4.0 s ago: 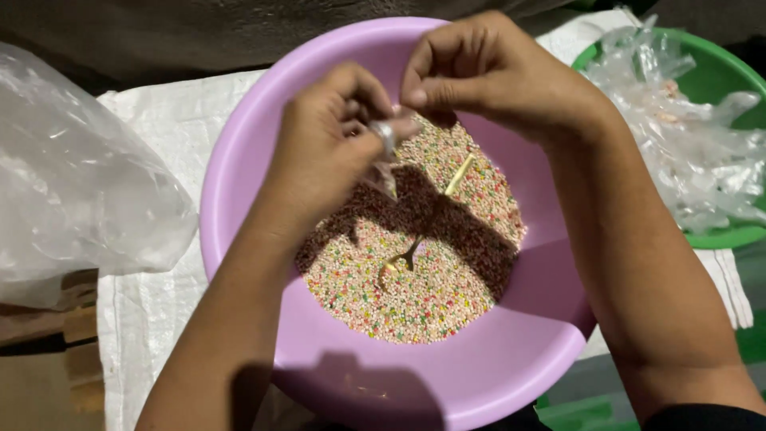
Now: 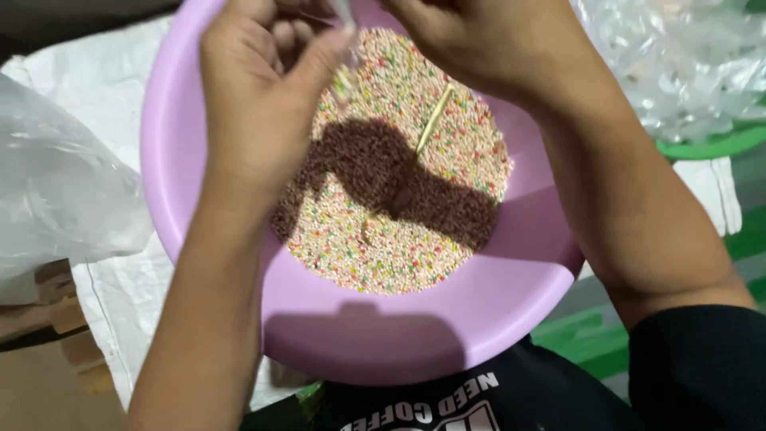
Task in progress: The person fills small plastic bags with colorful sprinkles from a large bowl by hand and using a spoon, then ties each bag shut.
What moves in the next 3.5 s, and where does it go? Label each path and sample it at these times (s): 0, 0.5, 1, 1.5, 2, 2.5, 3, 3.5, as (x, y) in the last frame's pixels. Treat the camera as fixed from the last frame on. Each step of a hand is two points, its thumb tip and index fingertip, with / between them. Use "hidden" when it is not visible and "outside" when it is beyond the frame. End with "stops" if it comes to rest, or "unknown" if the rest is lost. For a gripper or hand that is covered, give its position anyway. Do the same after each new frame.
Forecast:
small clear plastic bag: hidden hidden hidden hidden hidden outside (309, 37) (308, 70)
left hand: (354, 30)/(334, 12) (373, 19)/outside (53, 106)/(59, 115) (44, 118)/(48, 116) (96, 164)/(102, 181) outside (401, 201)/(390, 183) (251, 13)/(262, 2)

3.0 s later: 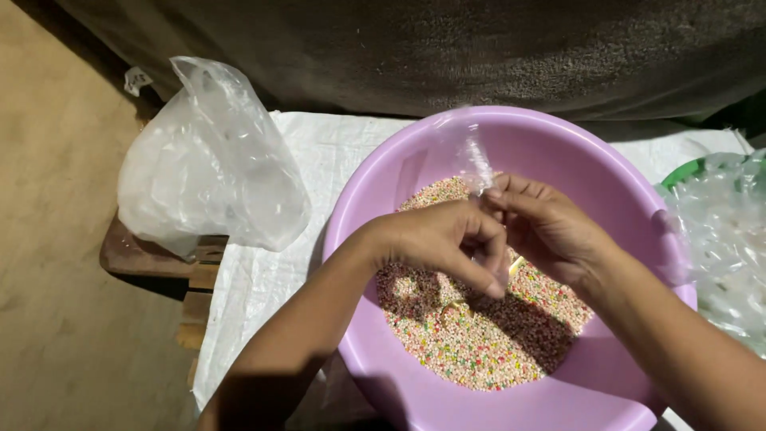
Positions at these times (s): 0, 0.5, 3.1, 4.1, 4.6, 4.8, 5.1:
gold metal spoon: (493, 289) (493, 289) (582, 152) (510, 259) (571, 178) (588, 156) (619, 114)
small clear plastic bag: (475, 174) (463, 190) (472, 203) (468, 190) (479, 193) (479, 193) (471, 188)
left hand: (501, 298)/(495, 283) (448, 150)/(454, 145) (476, 187)/(487, 184) (465, 176)/(474, 190) (481, 169)/(482, 185) (482, 172)/(487, 177) (472, 166)/(478, 167)
right hand: (491, 195)/(482, 192) (474, 205)/(465, 213) (645, 134)/(625, 126) (547, 255)/(532, 254) unknown

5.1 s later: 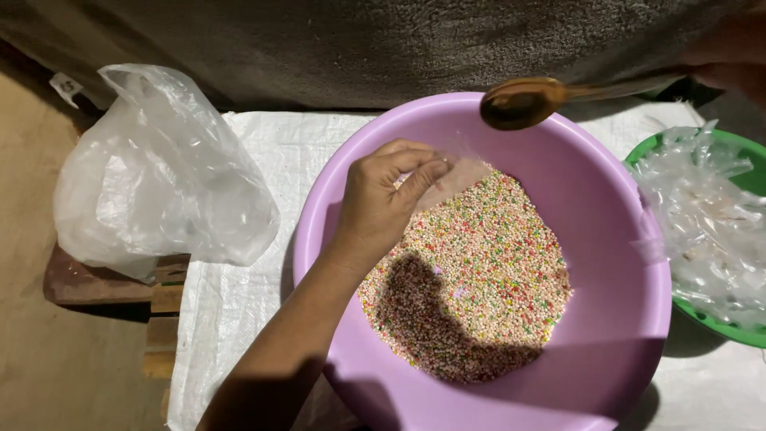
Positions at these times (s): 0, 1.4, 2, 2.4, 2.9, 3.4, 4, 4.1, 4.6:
gold metal spoon: (584, 92) (477, 267) stops
small clear plastic bag: (448, 182) (544, 131) (555, 124) (442, 80) (454, 78) (558, 149) (561, 180) (549, 166) (431, 99)
left hand: (447, 159)/(453, 159) (531, 185)/(540, 197) (528, 201)/(528, 232) (469, 130)/(492, 141) (489, 143)/(499, 166) (535, 208)/(512, 239) (538, 230)/(508, 244) (523, 203)/(509, 207) (431, 88)/(427, 92)
right hand: (689, 79)/(678, 77) (620, 15)/(638, 41) (655, 6)/outside (482, 133)/(448, 143) (484, 110)/(470, 130) (592, 52)/(603, 65) (686, 9)/(657, 85) (656, 29)/(643, 101) (511, 98)/(529, 148)

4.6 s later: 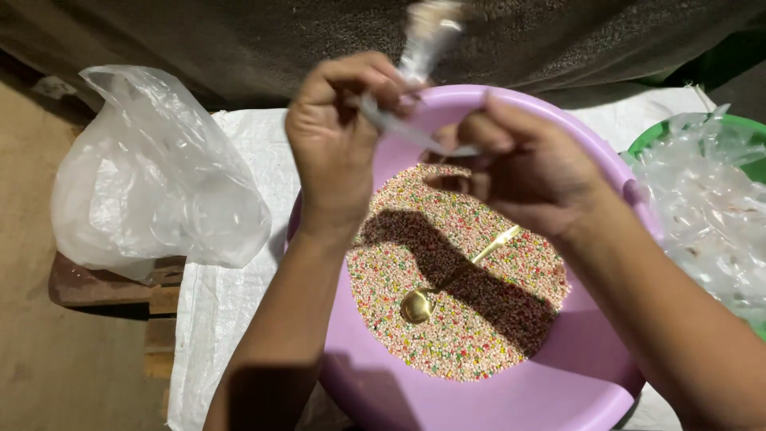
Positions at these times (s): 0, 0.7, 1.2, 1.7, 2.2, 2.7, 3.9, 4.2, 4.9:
small clear plastic bag: (401, 102) (439, 157) (440, 106) (454, 120) (457, 112) (440, 104) (616, 52) hidden hidden
left hand: (391, 92)/(390, 96) (472, 147)/(445, 131) (440, 120)/(435, 128) (454, 137)/(446, 129) (462, 140)/(466, 139) (460, 141)/(458, 129) (475, 136)/(463, 118) (479, 145)/(471, 126) (296, 150)/(291, 151)
right hand: (489, 96)/(509, 148) (540, 70)/(530, 147) (467, 134)/(479, 96) (451, 153)/(461, 147) (461, 129)/(473, 128) (464, 137)/(468, 140) (671, 55)/(664, 51) unknown

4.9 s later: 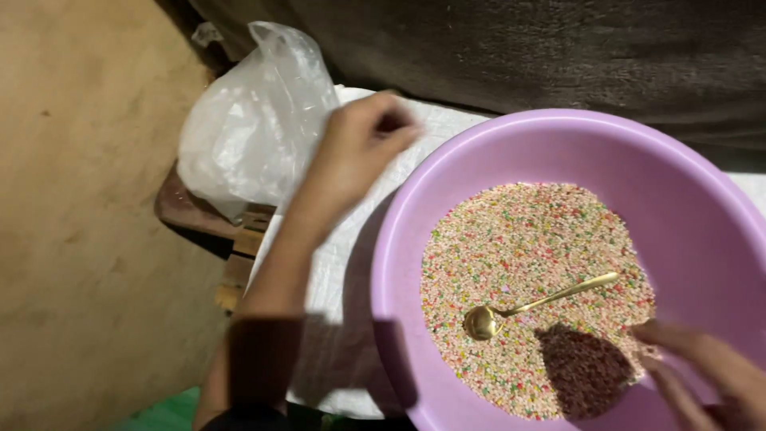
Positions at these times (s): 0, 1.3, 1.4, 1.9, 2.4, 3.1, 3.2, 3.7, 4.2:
gold metal spoon: (541, 302) (541, 302) (541, 302) (541, 302) (541, 302) (541, 302) (542, 295) (578, 288) (685, 302)
small clear plastic bag: hidden (570, 189) (541, 219) (484, 236) (531, 238) (511, 259) (501, 258) (538, 236) (563, 245)
left hand: (420, 136)/(415, 135) (617, 298)/(628, 295) (619, 362)/(632, 356) (559, 372)/(558, 366) (558, 331)/(551, 321) (557, 218)/(556, 220) (551, 211)/(553, 221) (558, 211)/(553, 214) (571, 228)/(577, 228)
right hand: (642, 361)/(631, 334) (630, 219)/(535, 248) (602, 237)/(528, 262) (564, 278)/(537, 250) (555, 267)/(551, 262) (544, 305)/(537, 287) (547, 297)/(536, 285) (574, 293)/(563, 289) (710, 313)/(685, 308)

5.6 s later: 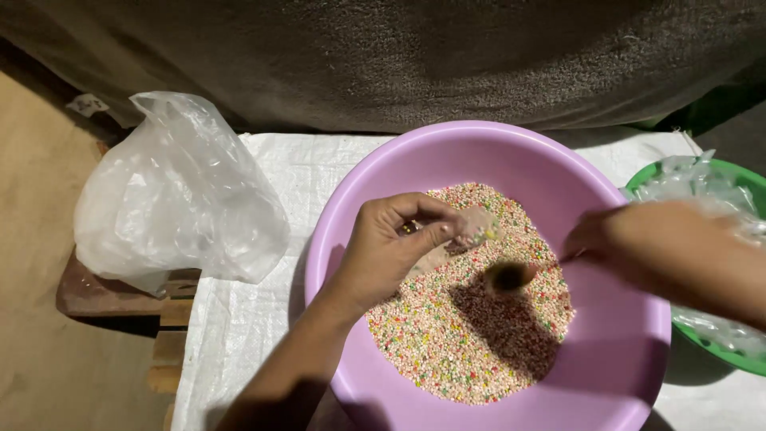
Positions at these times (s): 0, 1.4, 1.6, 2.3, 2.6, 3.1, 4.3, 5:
gold metal spoon: (553, 265) (495, 299) stops
small clear plastic bag: (455, 239) (487, 275) (483, 255) (476, 215) (524, 188) (548, 218) (517, 186) (572, 168)
left hand: (460, 230)/(461, 217) (489, 271)/(496, 255) (483, 251)/(484, 246) (482, 242)/(492, 261) (485, 255)/(488, 276) (488, 314)/(463, 290) (520, 187)/(537, 194) (536, 206)/(524, 238)
right hand: (586, 259)/(563, 261) (527, 236)/(514, 238) (531, 227)/(534, 226) (511, 153)/(507, 154) (616, 105)/(624, 80) (660, 150)/(672, 131) (529, 153)/(534, 145) (699, 55)/(649, 78)

